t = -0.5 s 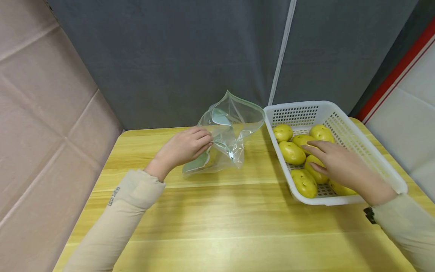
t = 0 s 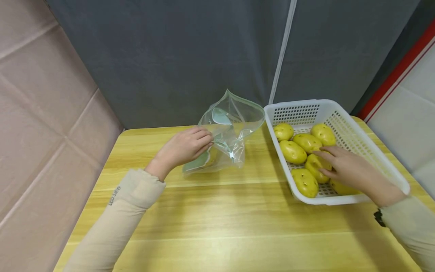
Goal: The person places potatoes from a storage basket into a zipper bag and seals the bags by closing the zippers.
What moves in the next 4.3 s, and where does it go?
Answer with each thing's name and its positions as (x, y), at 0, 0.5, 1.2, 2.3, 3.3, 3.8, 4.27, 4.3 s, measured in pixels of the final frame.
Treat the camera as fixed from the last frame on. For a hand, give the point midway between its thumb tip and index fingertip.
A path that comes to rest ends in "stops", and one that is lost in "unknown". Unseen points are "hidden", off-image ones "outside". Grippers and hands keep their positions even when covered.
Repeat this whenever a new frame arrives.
yellow potato: (344, 187) (344, 187) (342, 184) (341, 183) (341, 167) (338, 153) (333, 134) (332, 133)
right hand: (320, 164) (333, 175) (341, 183) (342, 186) (343, 169) (336, 155) (336, 138) (335, 138)

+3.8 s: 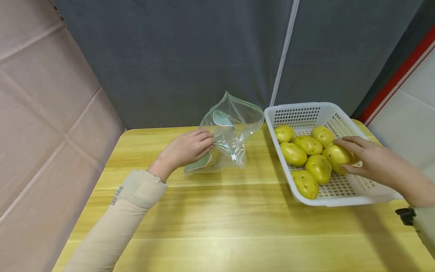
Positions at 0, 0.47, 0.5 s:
yellow potato: (338, 155) (333, 136) (333, 136)
right hand: (336, 157) (336, 141) (336, 140)

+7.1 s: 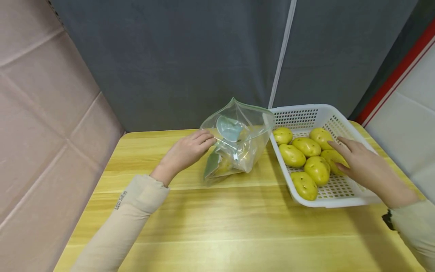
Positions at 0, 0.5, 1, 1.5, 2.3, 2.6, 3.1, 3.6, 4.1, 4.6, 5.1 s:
yellow potato: (333, 161) (333, 161) (333, 161) (333, 161) (333, 161) (334, 162) (334, 163) (335, 163) (334, 157) (333, 151) (331, 140)
right hand: (330, 153) (338, 162) (337, 164) (335, 165) (334, 167) (335, 169) (335, 169) (335, 169) (337, 163) (338, 157) (335, 147)

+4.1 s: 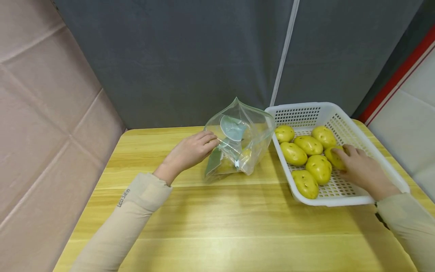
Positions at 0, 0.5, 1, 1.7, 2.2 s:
yellow potato: (336, 157) (335, 151) (333, 141) (321, 127) (306, 117)
right hand: (338, 163) (340, 157) (337, 147) (324, 135) (310, 125)

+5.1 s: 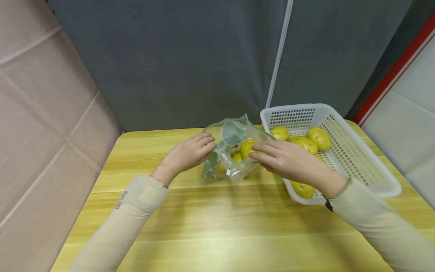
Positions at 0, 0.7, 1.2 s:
left hand: (211, 147) (210, 145) (206, 136)
right hand: (254, 158) (276, 149) (276, 133)

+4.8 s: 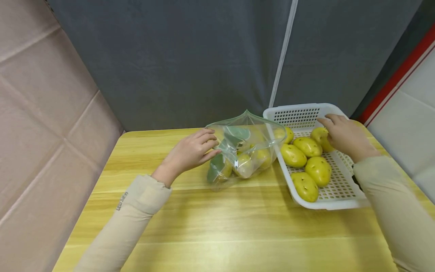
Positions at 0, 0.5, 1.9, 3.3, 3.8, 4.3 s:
right hand: (326, 127) (327, 135) (322, 142) (323, 146) (324, 147) (326, 139)

